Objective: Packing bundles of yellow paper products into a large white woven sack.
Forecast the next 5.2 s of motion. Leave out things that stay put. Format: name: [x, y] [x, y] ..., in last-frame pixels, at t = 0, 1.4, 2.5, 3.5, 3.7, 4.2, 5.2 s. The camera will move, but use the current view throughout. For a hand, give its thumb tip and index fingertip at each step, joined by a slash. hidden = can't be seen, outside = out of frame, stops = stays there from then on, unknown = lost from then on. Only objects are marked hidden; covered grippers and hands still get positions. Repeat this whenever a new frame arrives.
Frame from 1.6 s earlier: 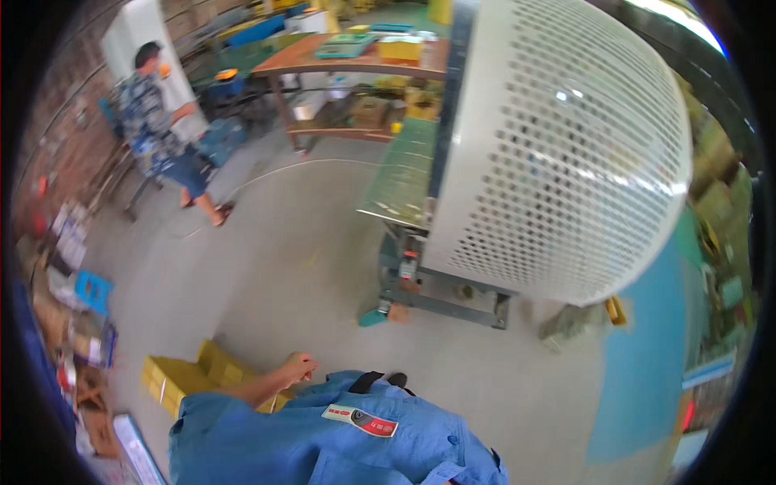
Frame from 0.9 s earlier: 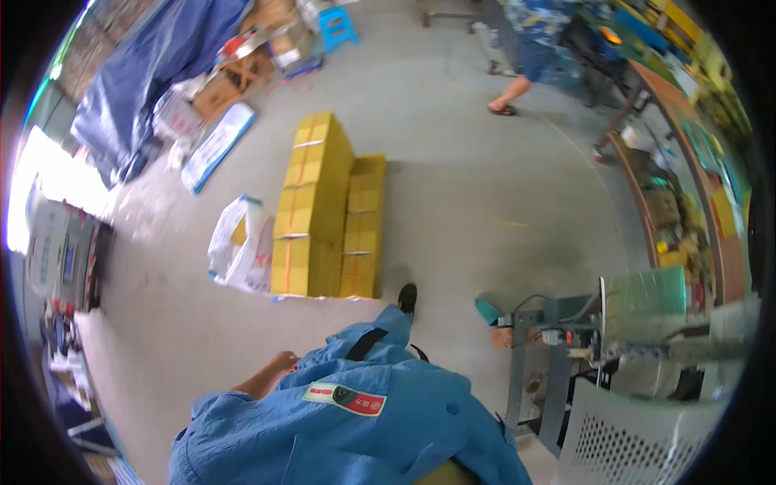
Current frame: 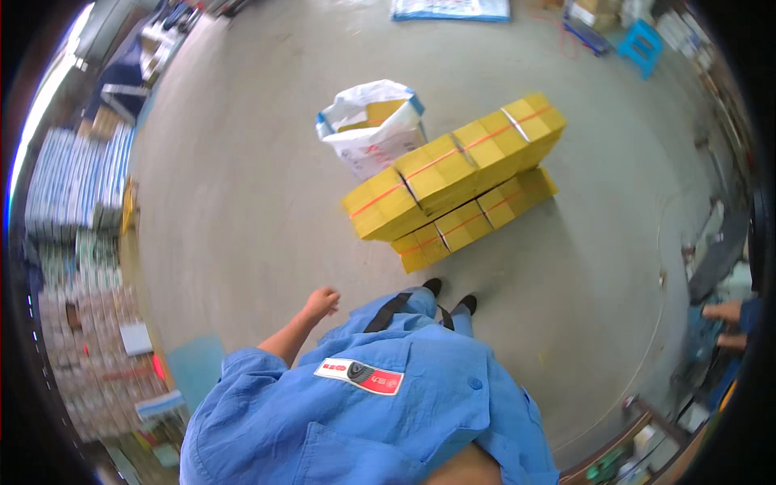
left hand: [338, 299]/[338, 303] [237, 266]/[239, 269] [296, 91]/[303, 93] [288, 59]/[291, 60] [293, 48]/[295, 50] [320, 47]/[324, 50] [431, 45]/[430, 45]
right hand: [492, 370]/[489, 370] [352, 214]/[356, 217] [209, 319]/[205, 317] [227, 243]/[226, 244] [282, 146]/[284, 148] [319, 127]/[317, 137] [368, 208]/[370, 210]

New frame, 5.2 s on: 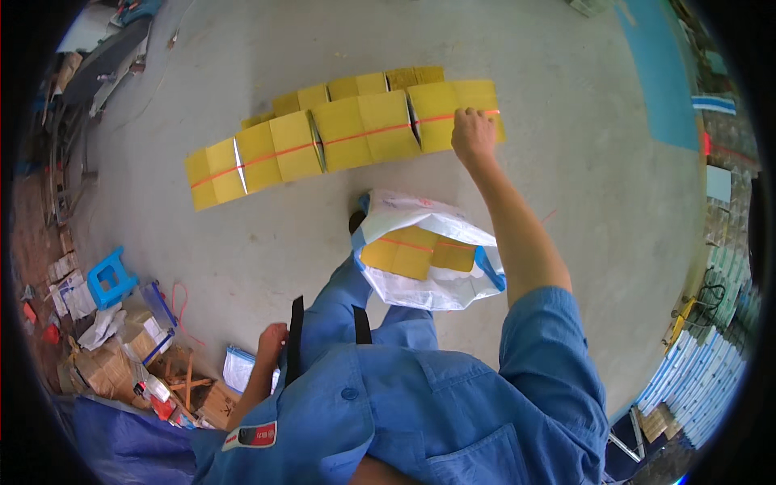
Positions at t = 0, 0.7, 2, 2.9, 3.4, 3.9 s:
yellow paper bundle tied with red string: [455, 115] [471, 142] [475, 367] [493, 275] [480, 272] [463, 252]
left hand: [285, 328]/[288, 330] [278, 322]/[281, 324] [374, 262]/[369, 255] [430, 267]/[439, 253] [422, 244]/[442, 224] [433, 226]/[448, 217]
right hand: [461, 124]/[460, 122] [467, 151]/[472, 152] [467, 369]/[469, 362] [480, 286]/[484, 284] [464, 286]/[469, 285] [446, 255]/[448, 251]

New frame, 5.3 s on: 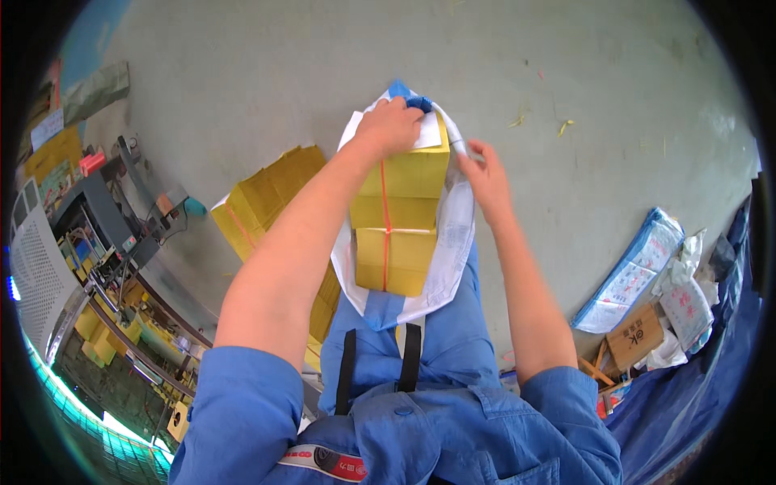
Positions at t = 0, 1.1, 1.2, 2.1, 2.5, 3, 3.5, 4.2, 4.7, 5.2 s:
white woven sack with blue stripes: [404, 212] [408, 211] [410, 210] [395, 216] [400, 197] [416, 168] [416, 163] [403, 177] [405, 159] [400, 172]
yellow paper bundle tied with red string: [399, 176] [420, 191] [422, 193] [422, 209] [406, 222] hidden hidden hidden hidden hidden
left hand: [415, 123]/[419, 119] [446, 166]/[447, 143] [448, 167]/[450, 143] [453, 172]/[449, 143] [452, 138]/[437, 116] [444, 138]/[437, 120] unknown
right hand: [463, 158]/[470, 147] [447, 111]/[445, 123] [437, 124]/[441, 132] [390, 120]/[395, 117] [449, 201]/[450, 182] [385, 226]/[402, 220] [384, 223]/[399, 214] [392, 273]/[402, 277] [398, 231]/[399, 219] [357, 253]/[363, 249]

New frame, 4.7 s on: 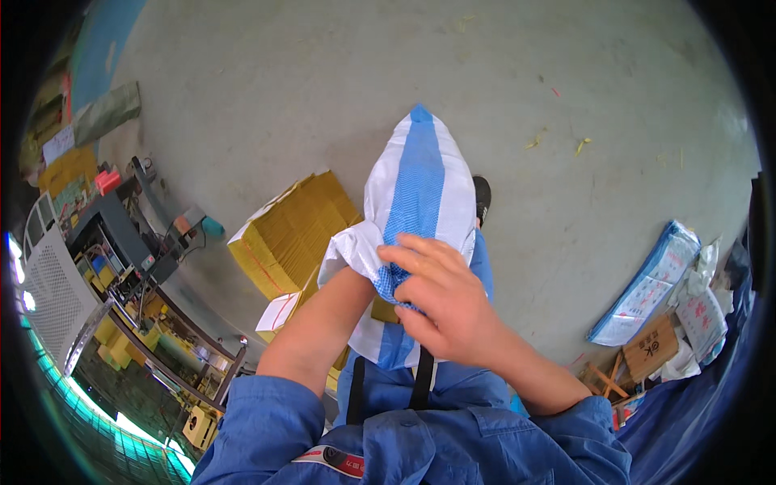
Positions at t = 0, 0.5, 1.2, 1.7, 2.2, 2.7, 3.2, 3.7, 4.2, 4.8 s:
white woven sack with blue stripes: [412, 224] [408, 235] [390, 246] [386, 263] [383, 299] [373, 325] [391, 298] [352, 317] [319, 441] [334, 440]
yellow paper bundle tied with red string: [281, 315] [281, 315] [281, 315] [281, 315] [281, 315] [281, 315] [281, 315] [281, 315] [281, 315] [304, 321]
right hand: [405, 301]/[406, 292] [367, 317]/[372, 315] [393, 293]/[380, 271] [348, 300]/[353, 294] [448, 294]/[455, 259] [529, 278]/[520, 255] [508, 253]/[495, 242] [524, 260]/[505, 251] [480, 320]/[489, 319] [310, 331]/[309, 329]

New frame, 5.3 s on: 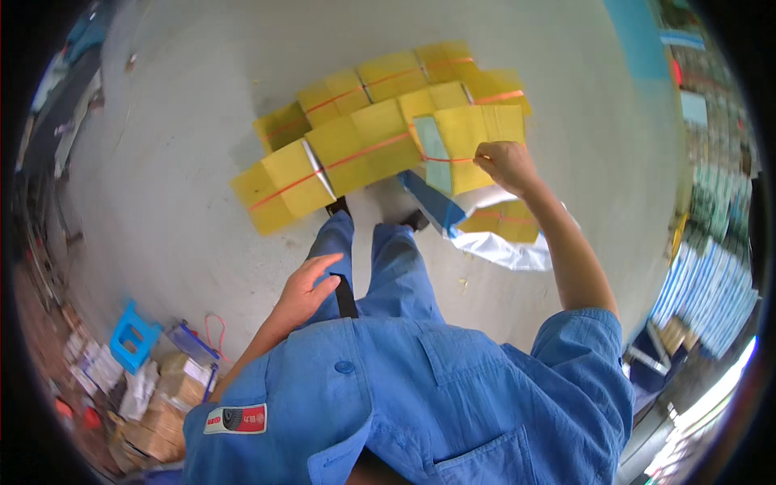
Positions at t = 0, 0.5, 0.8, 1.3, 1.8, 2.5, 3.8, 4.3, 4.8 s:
white woven sack with blue stripes: [491, 224] [531, 230] [510, 227] [508, 225] [511, 227] [501, 223] [494, 218] [493, 212] [493, 212]
yellow paper bundle tied with red string: [470, 149] [536, 264] [540, 249] [506, 243] [505, 234] [497, 231] [486, 233] stops
left hand: [334, 279]/[336, 260] [462, 260]/[464, 245] [452, 265]/[455, 254] [464, 227]/[451, 211] [457, 203]/[448, 206] [446, 243]/[441, 224] [446, 198]/[460, 206] [392, 233]/[377, 225] [303, 263]/[300, 258]
right hand: [482, 166]/[485, 164] [539, 274]/[537, 271] [536, 260]/[533, 260] [495, 257]/[493, 257] [493, 246]/[489, 243] [484, 249]/[480, 245] [506, 216]/[503, 212] [482, 195]/[488, 176] [354, 160]/[353, 157]

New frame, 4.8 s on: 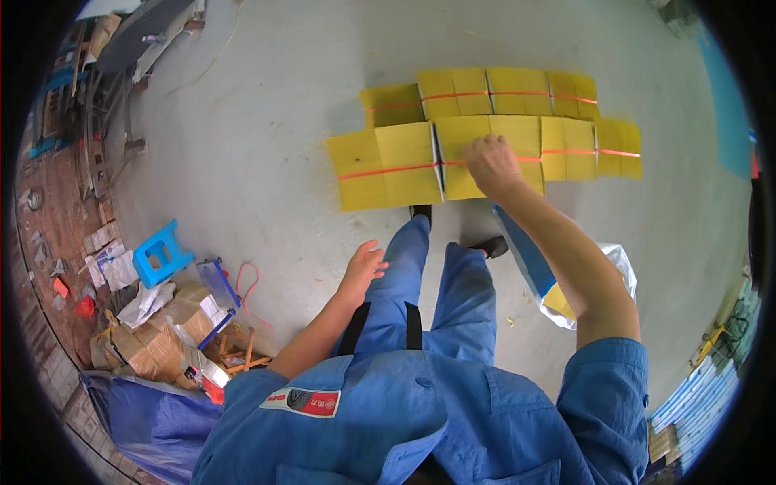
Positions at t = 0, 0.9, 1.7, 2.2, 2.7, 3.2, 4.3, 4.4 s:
yellow paper bundle tied with red string: [559, 301] [559, 301] [559, 301] [583, 295] [617, 316] [616, 349] stops
yellow paper bundle tied with red string: [489, 156] [583, 351] [628, 359] [627, 323] [611, 305] [605, 295] [593, 287] [593, 288]
left hand: [380, 251]/[376, 244] [547, 247]/[545, 233] [576, 294]/[588, 299] [564, 293]/[565, 286] [578, 303]/[585, 299] [633, 318]/[632, 309] [604, 308]/[595, 297] [604, 307]/[595, 296]
right hand: [475, 163]/[474, 159] [571, 359]/[572, 351] [625, 369]/[626, 363] [626, 325]/[628, 325] [605, 309]/[610, 306] [603, 295]/[608, 289] [564, 311]/[559, 313] [562, 310]/[558, 311]

